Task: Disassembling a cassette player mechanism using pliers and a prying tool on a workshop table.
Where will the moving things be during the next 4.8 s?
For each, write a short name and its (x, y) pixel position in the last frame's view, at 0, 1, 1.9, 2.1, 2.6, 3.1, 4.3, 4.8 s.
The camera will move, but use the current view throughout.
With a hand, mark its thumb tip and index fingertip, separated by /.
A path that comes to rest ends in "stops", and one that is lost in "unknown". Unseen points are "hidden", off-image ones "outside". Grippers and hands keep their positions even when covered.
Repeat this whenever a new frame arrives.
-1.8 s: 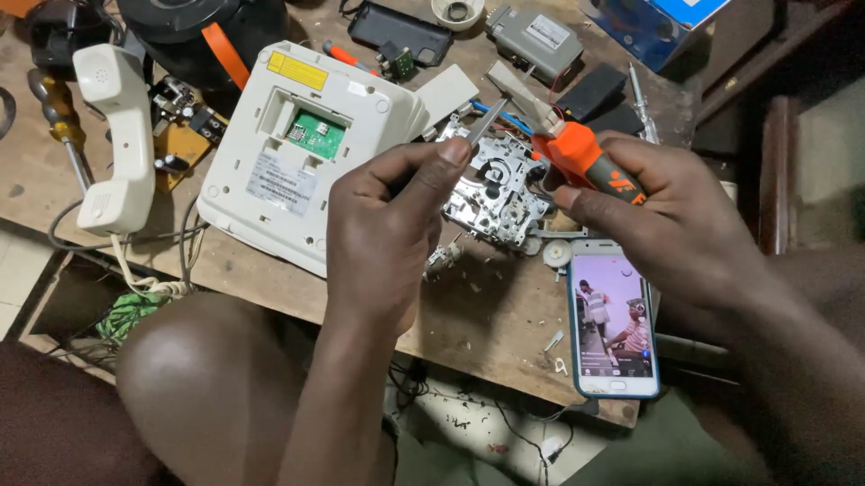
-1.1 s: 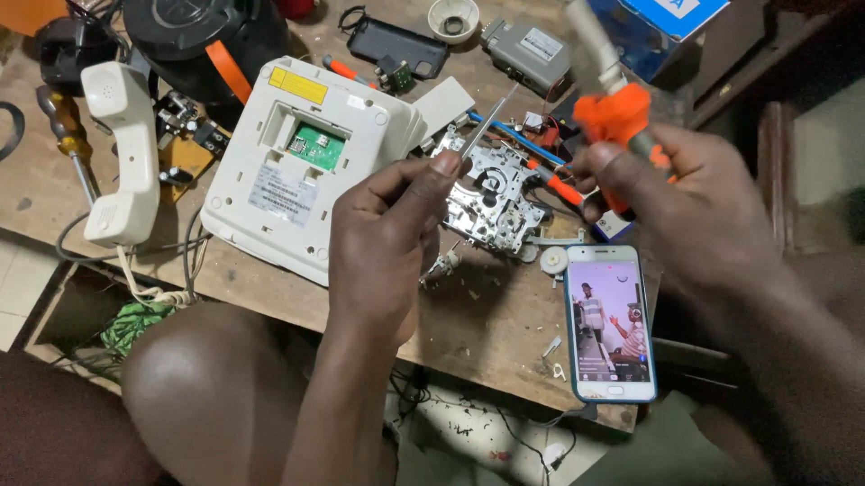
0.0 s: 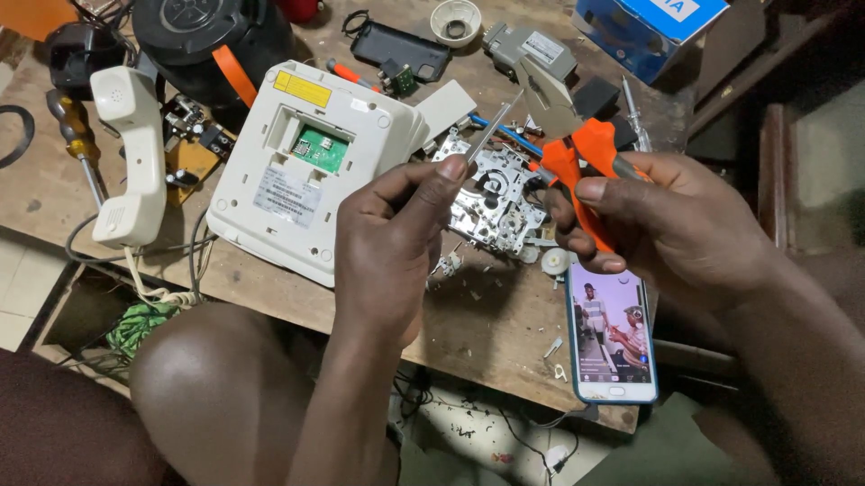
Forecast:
orange-handled pliers: (581, 151) (577, 148) (579, 150) (678, 84) (577, 152) (626, 107) (523, 194) (588, 155)
blue-handled scissor blade: (480, 142) (488, 156) (472, 157) (472, 150) (489, 157) (533, 211) (400, 139) (399, 143)
left hand: (454, 167)/(467, 176) (470, 177)/(475, 175) (455, 175)/(464, 171) (455, 170)/(464, 167) (472, 173)/(480, 177) (527, 218)/(522, 212) (359, 147)/(370, 135) (355, 145)/(371, 137)
right hand: (582, 193)/(555, 192) (563, 185)/(566, 205) (555, 197)/(569, 209) (627, 132)/(642, 143) (560, 205)/(561, 207) (579, 183)/(586, 155) (512, 242)/(514, 261) (531, 236)/(537, 235)

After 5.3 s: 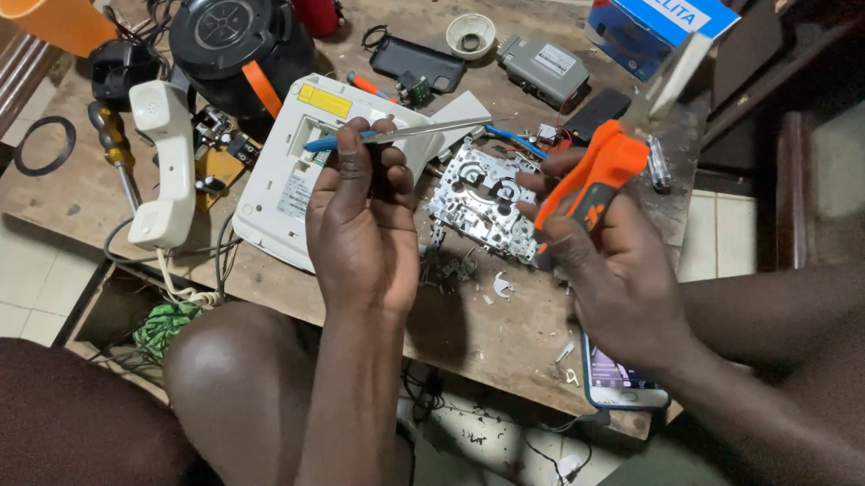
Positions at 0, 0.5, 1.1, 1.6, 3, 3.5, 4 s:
orange-handled pliers: (615, 153) (522, 198) (582, 161) (559, 171) (431, 338) stops
blue-handled scissor blade: (392, 135) (407, 140) (405, 141) (409, 141) (455, 240) (478, 249) (482, 253)
left hand: (347, 141)/(362, 128) (365, 143)/(374, 132) (362, 144)/(371, 133) (368, 142)/(376, 134) (454, 223)/(461, 219) (481, 234)/(484, 234) (485, 238)/(485, 241)
right hand: (557, 216)/(541, 178) (493, 266)/(501, 245) (531, 225)/(529, 202) (528, 234)/(521, 206) (458, 369)/(459, 346) (445, 407)/(451, 390) (446, 401)/(456, 386)

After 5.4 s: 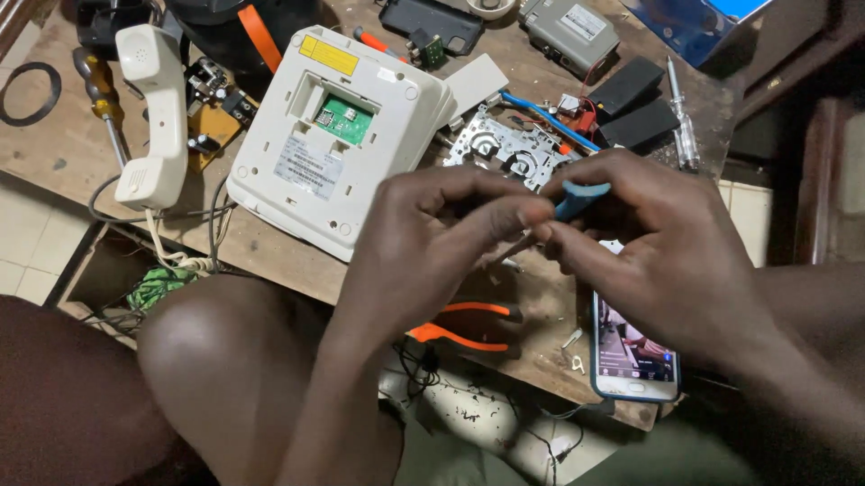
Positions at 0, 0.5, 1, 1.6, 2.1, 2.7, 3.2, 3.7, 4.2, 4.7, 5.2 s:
blue-handled scissor blade: (543, 229) (503, 249) (500, 246) (616, 158) (658, 130) (670, 126) (678, 124) (682, 122) (678, 124) (683, 122) (687, 122)
left hand: (546, 208)/(550, 212) (180, 97)/(257, 127) (205, 98)/(280, 130) (447, 180)/(488, 171) (509, 189)/(521, 161) (511, 178)/(525, 163) (511, 178)/(530, 161) (511, 177)/(521, 160) (514, 181)/(525, 163) (521, 183)/(531, 166) (520, 181)/(533, 166)
right hand: (535, 233)/(543, 194) (506, 249)/(505, 230) (508, 247)/(508, 227) (655, 135)/(652, 111) (718, 95)/(700, 81) (742, 85)/(720, 70) (755, 84)/(733, 70) (758, 84)/(738, 63) (750, 90)/(730, 68) (756, 85)/(737, 68) (761, 86)/(741, 64)

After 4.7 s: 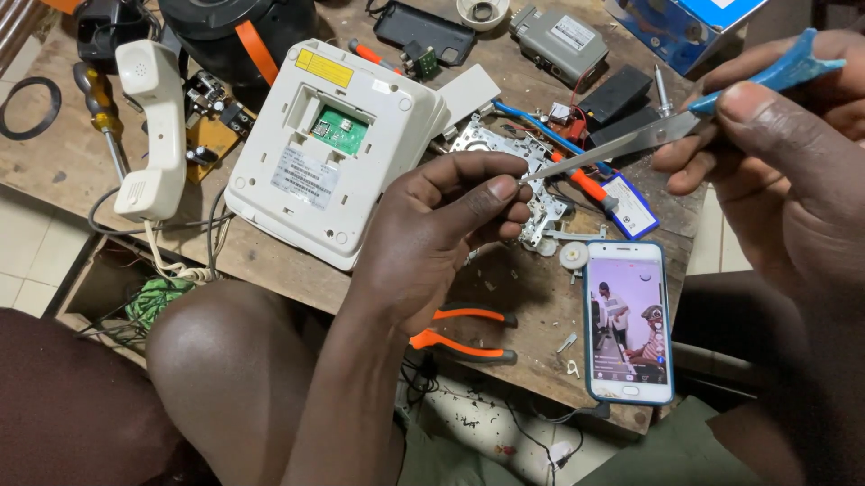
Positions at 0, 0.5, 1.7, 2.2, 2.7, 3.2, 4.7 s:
blue-handled scissor blade: (668, 128) (672, 128) (624, 170) (597, 185) (608, 176) (567, 193) (428, 285)
left hand: (512, 188)/(522, 172) (511, 187)/(523, 172) (545, 200)/(549, 178) (557, 210)/(568, 189) (553, 211)/(561, 187) (417, 149)/(420, 134) (266, 200)/(257, 220)
right hand: (735, 92)/(717, 76) (740, 93)/(721, 72) (651, 131)/(664, 120) (603, 160)/(631, 151) (621, 148)/(640, 144) (588, 179)/(597, 163) (453, 304)/(447, 283)

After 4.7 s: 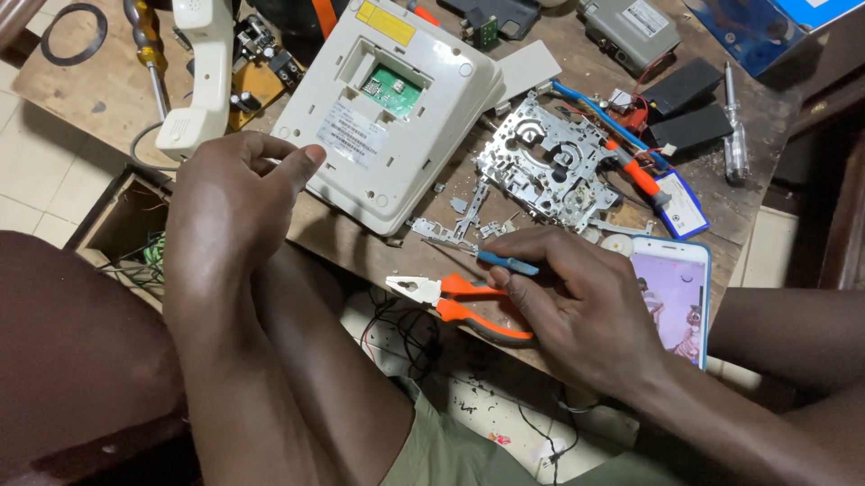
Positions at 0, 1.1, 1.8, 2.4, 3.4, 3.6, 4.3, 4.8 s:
blue-handled scissor blade: (476, 252) (521, 235) (765, 93) (829, 81) (700, 97) stops
left hand: (320, 147)/(304, 168) (394, 181)/(381, 198) (603, 181)/(514, 238) (538, 145)/(580, 101) (519, 477)/(524, 429) unknown
right hand: (499, 274)/(495, 252) (539, 245)/(538, 226) (824, 73)/(848, 58) outside (693, 167)/(715, 124) (687, 172)/(712, 138) (702, 156)/(729, 138) (696, 311)/(710, 264)

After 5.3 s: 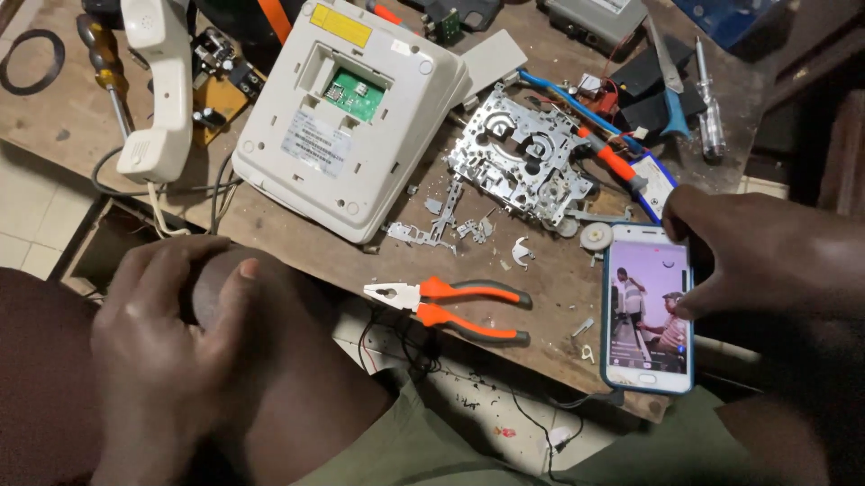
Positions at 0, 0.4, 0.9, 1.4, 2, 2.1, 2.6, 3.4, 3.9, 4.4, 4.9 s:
orange-handled pliers: (437, 301) (437, 301) (437, 301) (437, 301) (440, 296) (441, 296) (569, 173) (639, 125) (613, 116) (519, 202) (526, 204)
small perforated metal bracket: (437, 225) (437, 225) (437, 225) (437, 225) (437, 225) (437, 225) (437, 225) (441, 226) (443, 226) (444, 124) hidden
left hand: (246, 267)/(224, 245) (201, 257)/(233, 241) (201, 255)/(235, 239) (196, 254)/(231, 239) (244, 259)/(253, 255) (262, 249)/(272, 232) (447, 192)/(425, 131) (467, 187)/(448, 180) (432, 151)/(413, 171) (394, 107)/(374, 108) (439, 134)/(460, 111)
right hand: (677, 314)/(682, 242) (689, 304)/(687, 227) (670, 302)/(667, 208) (657, 295)/(676, 212) (463, 343)/(478, 309) (461, 339)/(481, 316) (612, 170)/(595, 204) (680, 112)/(665, 170) (680, 114)/(612, 117) (566, 197)/(526, 248) (542, 223)/(580, 275)

